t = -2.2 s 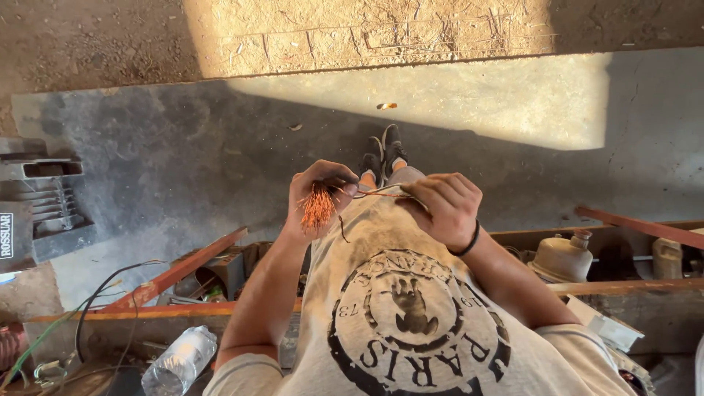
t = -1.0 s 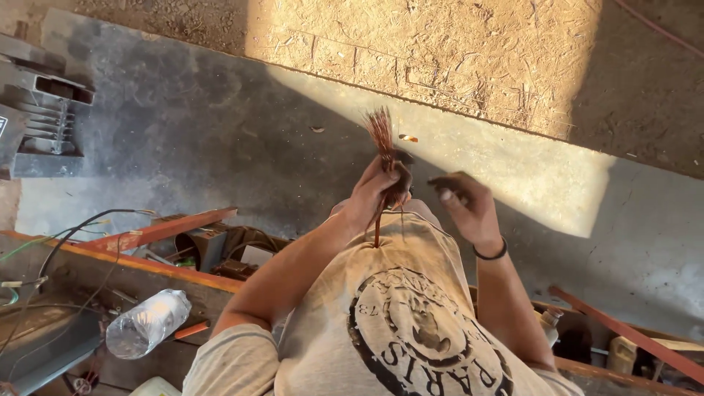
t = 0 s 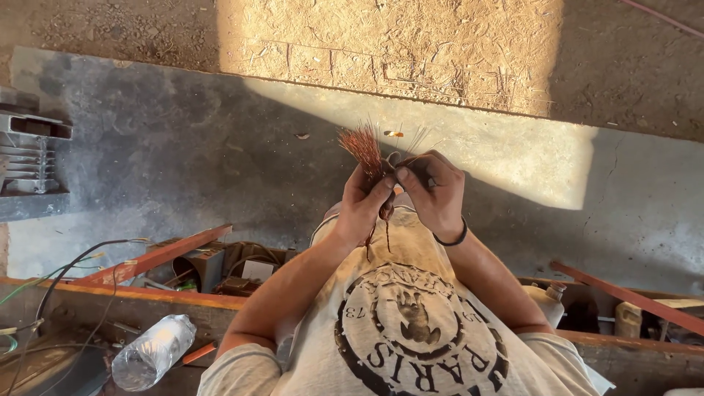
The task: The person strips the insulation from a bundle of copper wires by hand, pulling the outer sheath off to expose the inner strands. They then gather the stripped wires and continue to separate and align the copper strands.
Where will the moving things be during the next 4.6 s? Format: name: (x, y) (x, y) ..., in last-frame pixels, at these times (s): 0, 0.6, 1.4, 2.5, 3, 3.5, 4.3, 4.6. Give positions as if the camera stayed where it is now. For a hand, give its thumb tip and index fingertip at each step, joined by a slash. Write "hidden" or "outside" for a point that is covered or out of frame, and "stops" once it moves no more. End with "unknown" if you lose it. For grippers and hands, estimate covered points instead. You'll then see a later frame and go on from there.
bundle of copper wires: (376, 174) (371, 168) (368, 167) (363, 169) (368, 171) (362, 168) (367, 169) (367, 170)
left hand: (390, 181)/(390, 177) (388, 177)/(389, 175) (383, 174)/(383, 172) stops
right hand: (399, 167)/(406, 175) (403, 160)/(400, 163) (389, 164)/(390, 154) (408, 160)/(407, 150) (378, 166)/(376, 155) (400, 160)/(399, 155) (372, 169)/(375, 164) (378, 163)/(378, 163)

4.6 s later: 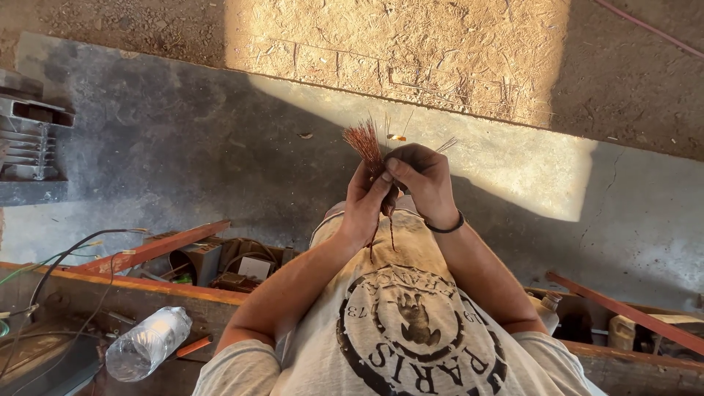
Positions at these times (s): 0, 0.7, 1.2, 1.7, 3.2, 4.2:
bundle of copper wires: (376, 169) (373, 166) (352, 157) (388, 211) (373, 218) (368, 199)
left hand: (388, 175)/(392, 170) (384, 169)/(386, 170) (374, 167)/(370, 164) (403, 213)/(412, 199) (407, 207)/(405, 214) (405, 191)/(406, 193)
right hand: (387, 163)/(387, 163) (395, 162)/(394, 162) (466, 164)/(474, 153) (408, 221)/(405, 220) (436, 237)/(439, 258) (435, 230)/(437, 244)

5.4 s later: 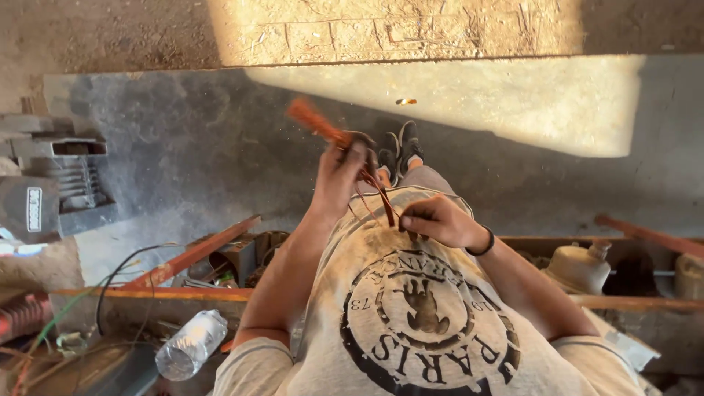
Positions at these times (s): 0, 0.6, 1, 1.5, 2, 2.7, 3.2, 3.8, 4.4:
bundle of copper wires: (348, 143) (397, 158) (391, 167) (380, 168) (370, 163) (369, 173) (363, 175) (362, 172) (366, 178)
left hand: (361, 144)/(372, 150) (419, 183)/(414, 177) (404, 176)/(399, 175) (388, 180)/(392, 179) (386, 168)/(394, 180) (397, 173)/(401, 174) (385, 174)/(390, 179) (380, 170)/(385, 178) (391, 178)/(396, 174)
right hand: (404, 222)/(407, 232) (406, 162)/(410, 160) (421, 157)/(420, 164) (654, 104)/(586, 101) (405, 158)/(406, 168) (398, 161)/(404, 170) (396, 157)/(395, 165) (408, 153)/(408, 142) (401, 146)/(404, 136)

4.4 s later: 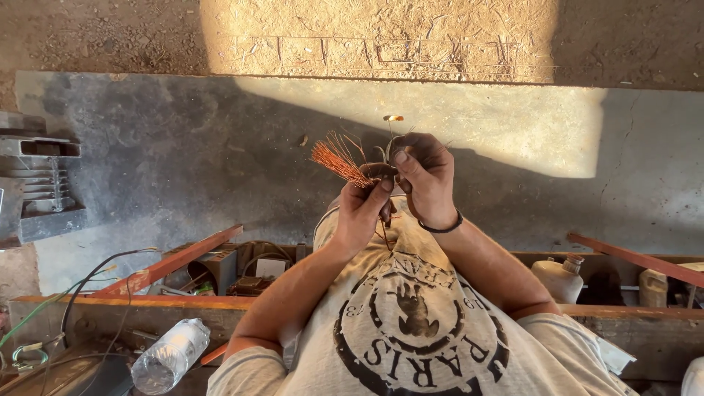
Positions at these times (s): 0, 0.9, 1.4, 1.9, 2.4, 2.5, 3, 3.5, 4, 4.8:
bundle of copper wires: (365, 183) (363, 179) (369, 175) (370, 179) (371, 179) (370, 177) (358, 173) (356, 168) (352, 173) (375, 159)
left hand: (390, 183)/(394, 180) (385, 185)/(391, 183) (380, 183)/(393, 186) (381, 186)/(389, 195) (384, 183)/(382, 181) (388, 183)/(383, 178) (376, 181)/(385, 177) (380, 172)/(384, 177) (374, 163)/(383, 178) (403, 171)/(407, 166)
right hand: (400, 154)/(402, 144) (368, 185)/(367, 166) (416, 156)/(405, 162) (384, 163)/(385, 161) (389, 159)/(393, 163) (388, 162)/(393, 165) (397, 166)/(398, 166) (398, 167)/(395, 158) (417, 166)/(405, 166) (421, 171)/(415, 172)

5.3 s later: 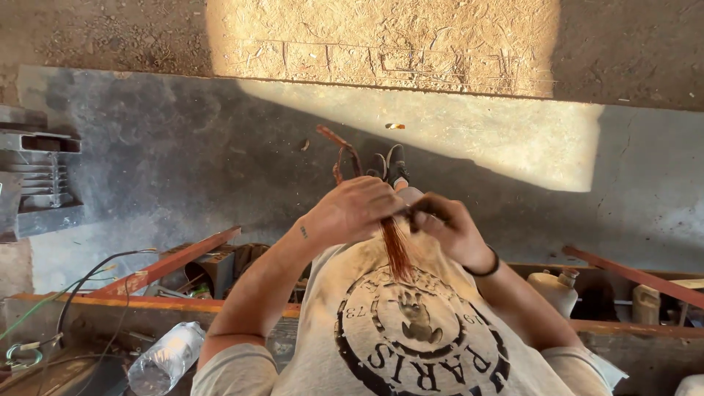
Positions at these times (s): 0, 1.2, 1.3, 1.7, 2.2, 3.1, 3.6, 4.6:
bundle of copper wires: (386, 220) (369, 215) (371, 218) (357, 212) (356, 203) (399, 183) (392, 188) (375, 193)
left hand: (393, 214)/(401, 209) (397, 214)/(404, 212) (397, 214)/(402, 212) (388, 211)/(393, 203) (387, 197)/(389, 198) (417, 203)/(404, 193) (410, 205)/(408, 190) (397, 202)/(392, 202)
right hand: (412, 227)/(415, 217) (438, 228)/(437, 231) (433, 230)/(436, 249) (430, 222)/(426, 237) (433, 225)/(428, 227) (407, 194)/(411, 182) (420, 186)/(415, 198) (403, 192)/(401, 194)

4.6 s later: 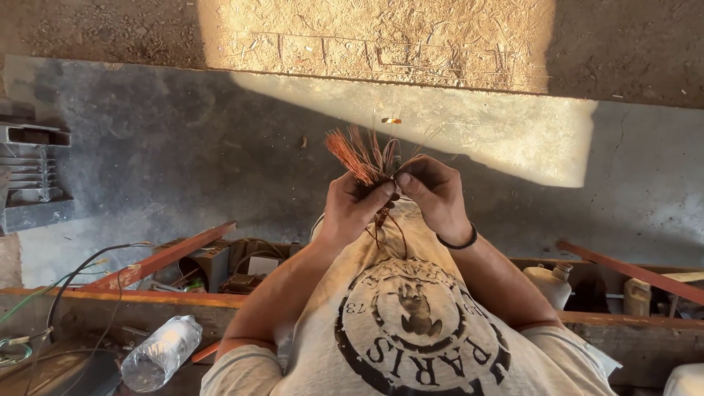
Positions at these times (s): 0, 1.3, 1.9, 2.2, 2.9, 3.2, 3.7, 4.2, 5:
left hand: (394, 189)/(389, 189) (389, 185)/(389, 193) (386, 186)/(389, 194) (396, 194)/(395, 202) (396, 200)/(386, 212) (391, 193)/(389, 209) (398, 193)/(395, 200) (393, 191)/(392, 191) (386, 178)/(384, 191)
right hand: (400, 180)/(399, 182) (407, 178)/(404, 166) (414, 172)/(410, 169) (397, 168)/(398, 162) (394, 176)/(397, 174) (398, 172)/(398, 176) (409, 162)/(413, 158) (415, 166)/(414, 160) (440, 188)/(441, 206)

